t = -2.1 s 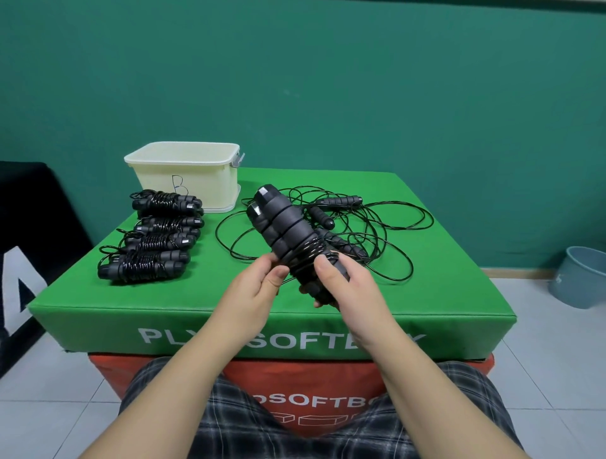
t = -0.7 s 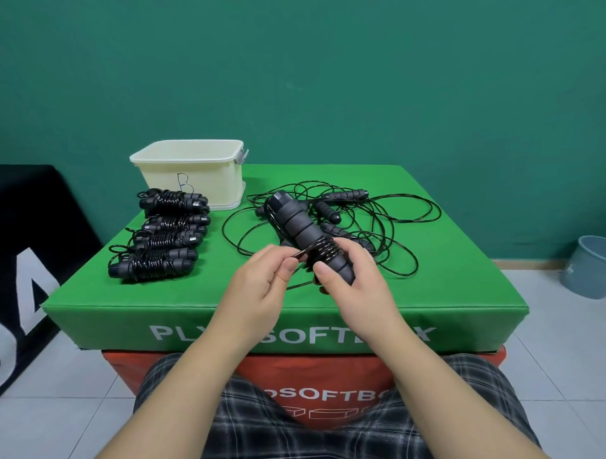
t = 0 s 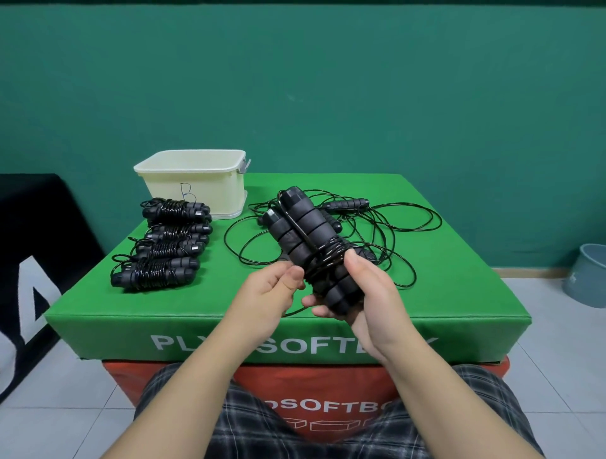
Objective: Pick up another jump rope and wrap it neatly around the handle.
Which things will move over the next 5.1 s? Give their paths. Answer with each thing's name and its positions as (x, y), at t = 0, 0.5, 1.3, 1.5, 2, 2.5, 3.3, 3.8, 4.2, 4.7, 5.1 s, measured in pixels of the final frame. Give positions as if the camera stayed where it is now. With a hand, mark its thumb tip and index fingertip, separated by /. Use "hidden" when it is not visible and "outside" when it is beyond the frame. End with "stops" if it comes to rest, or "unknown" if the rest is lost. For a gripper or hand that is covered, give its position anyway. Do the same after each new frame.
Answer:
black jump rope with foam handles: (315, 252) (307, 263) (314, 259) (319, 252) (313, 259) (295, 257) (305, 251) (313, 240) (305, 254) (293, 260) (306, 257)
left hand: (300, 269)/(295, 289) (308, 260)/(281, 290) (304, 271)/(310, 279) (301, 277)/(316, 268) (298, 265)/(302, 282) (291, 255)/(281, 283) (300, 264)/(295, 279) (274, 266)/(273, 277) (290, 262)/(297, 280) (285, 250)/(264, 285) (304, 269)/(293, 281)
right hand: (334, 252)/(315, 260) (335, 257)/(322, 244) (313, 291)/(319, 242) (320, 283)/(327, 239) (328, 279)/(319, 245) (325, 261)/(314, 236) (306, 290)/(329, 228) (318, 272)/(325, 235) (328, 265)/(302, 266) (320, 263)/(309, 238) (296, 295)/(327, 234)

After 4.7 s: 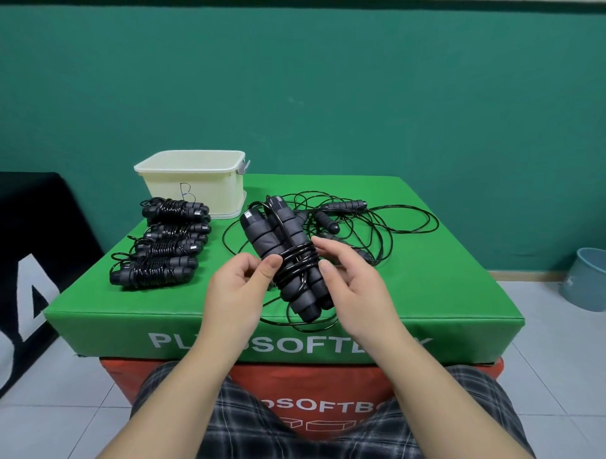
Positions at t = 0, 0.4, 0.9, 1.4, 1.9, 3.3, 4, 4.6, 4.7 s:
black jump rope with foam handles: (289, 259) (302, 256) (320, 239) (311, 248) (311, 249) (302, 260) (297, 256) (312, 246) (309, 251)
left hand: (281, 250)/(260, 284) (300, 268)/(288, 280) (289, 252)/(298, 245) (288, 240)/(280, 261) (283, 255)/(296, 270) (289, 258)/(284, 275) (291, 269)/(280, 281) (282, 254)/(287, 259) (286, 253)/(288, 257)
right hand: (315, 262)/(305, 238) (291, 294)/(323, 234) (317, 263)/(324, 230) (325, 253)/(309, 251) (337, 248)/(318, 242) (303, 284)/(307, 236) (299, 298)/(311, 224) (309, 282)/(326, 228) (311, 284)/(321, 235)

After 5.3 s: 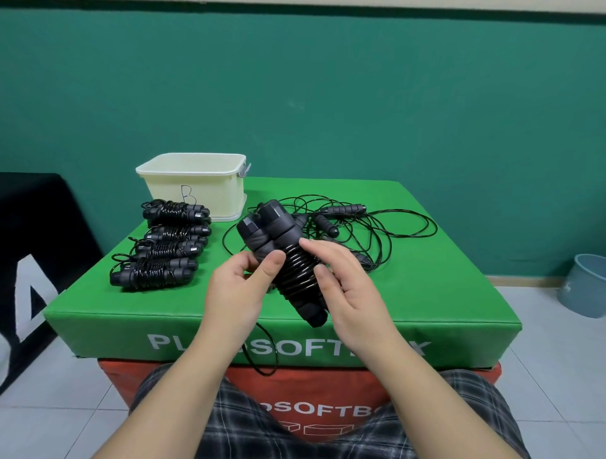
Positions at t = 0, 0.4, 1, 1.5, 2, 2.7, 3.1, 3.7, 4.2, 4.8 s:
black jump rope with foam handles: (287, 263) (295, 262) (306, 257) (303, 269) (295, 263) (306, 266) (312, 262) (300, 277) (302, 289) (311, 279)
left hand: (286, 245)/(267, 275) (292, 261)/(273, 290) (292, 263)/(276, 266) (287, 273)/(294, 282) (291, 267)/(272, 303) (284, 272)/(288, 289) (292, 292)/(291, 291) (279, 274)/(296, 275) (294, 267)/(275, 300) (296, 269)/(289, 286)
right hand: (315, 265)/(299, 238) (283, 310)/(310, 230) (296, 292)/(310, 237) (297, 297)/(308, 244) (324, 266)/(308, 235) (300, 297)/(305, 239) (301, 294)/(308, 247) (297, 300)/(307, 271) (300, 281)/(302, 244) (297, 306)/(306, 244)

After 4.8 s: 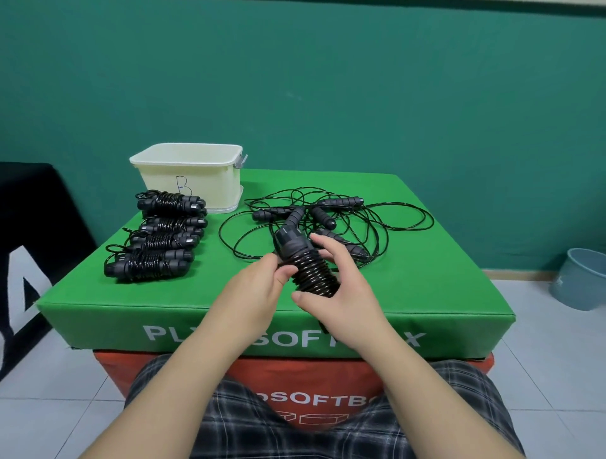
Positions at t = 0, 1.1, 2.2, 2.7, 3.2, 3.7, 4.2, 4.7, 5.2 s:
black jump rope with foam handles: (309, 270) (295, 309) (299, 318) (296, 321) (296, 324) (296, 332) (296, 331) (295, 318) (293, 325)
left hand: (293, 259)/(286, 277) (296, 266)/(294, 275) (297, 273)/(291, 274) (286, 281)/(290, 276) (278, 282)/(288, 289) (285, 287)/(288, 281) (282, 288)/(272, 273) (295, 280)/(276, 254) (296, 284)/(300, 268)
right hand: (294, 296)/(304, 235) (297, 280)/(296, 255) (326, 277)/(330, 246) (299, 289)/(302, 257) (299, 293)/(300, 274) (297, 299)/(299, 301) (301, 298)/(291, 279) (305, 288)/(304, 265) (304, 296)/(300, 271)

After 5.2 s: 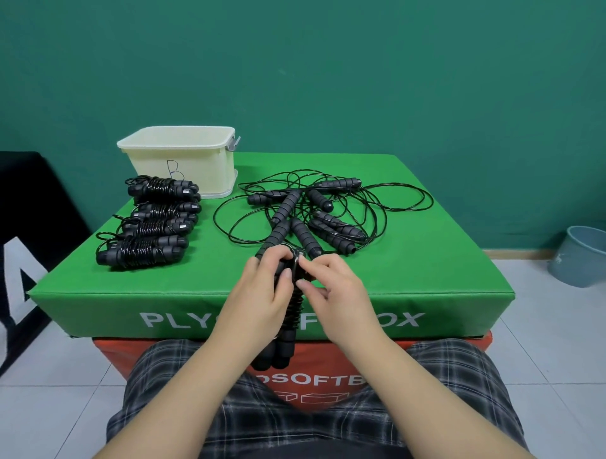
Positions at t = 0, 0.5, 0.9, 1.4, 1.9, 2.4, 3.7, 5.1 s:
black jump rope with foam handles: (289, 308) (295, 309) (297, 298) (292, 286) (295, 283) (299, 279) (298, 265) (187, 224)
left hand: (291, 266)/(295, 250) (290, 268)/(293, 258) (276, 254)/(286, 250) (263, 243)/(272, 238) (275, 250)/(279, 245) (281, 243)/(282, 246) (306, 281)/(292, 305) (170, 215)/(170, 218)
right hand: (300, 279)/(295, 253) (308, 272)/(297, 259) (306, 267)/(297, 255) (302, 260)/(294, 237) (292, 279)/(289, 246) (297, 271)/(290, 242) (308, 289)/(315, 261) (255, 237)/(257, 225)

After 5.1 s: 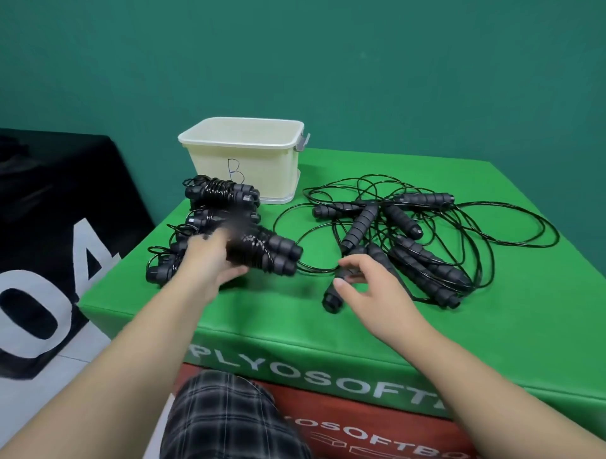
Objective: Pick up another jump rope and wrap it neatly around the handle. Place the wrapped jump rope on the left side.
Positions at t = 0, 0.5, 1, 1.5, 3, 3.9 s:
black jump rope with foam handles: (248, 248) (222, 216) stops
black jump rope with foam handles: (362, 225) (362, 225) (362, 225) (362, 225) (377, 206) (547, 233)
left hand: (229, 232)/(228, 234) (202, 195)/(160, 212) (262, 232)/(216, 223) (332, 247)/(330, 231) (353, 156)/(362, 167) outside
right hand: (333, 278)/(335, 260) (352, 263)/(350, 249) (375, 262)/(368, 251) (401, 234)/(402, 219) (383, 189)/(391, 195) (511, 158)/(491, 168)

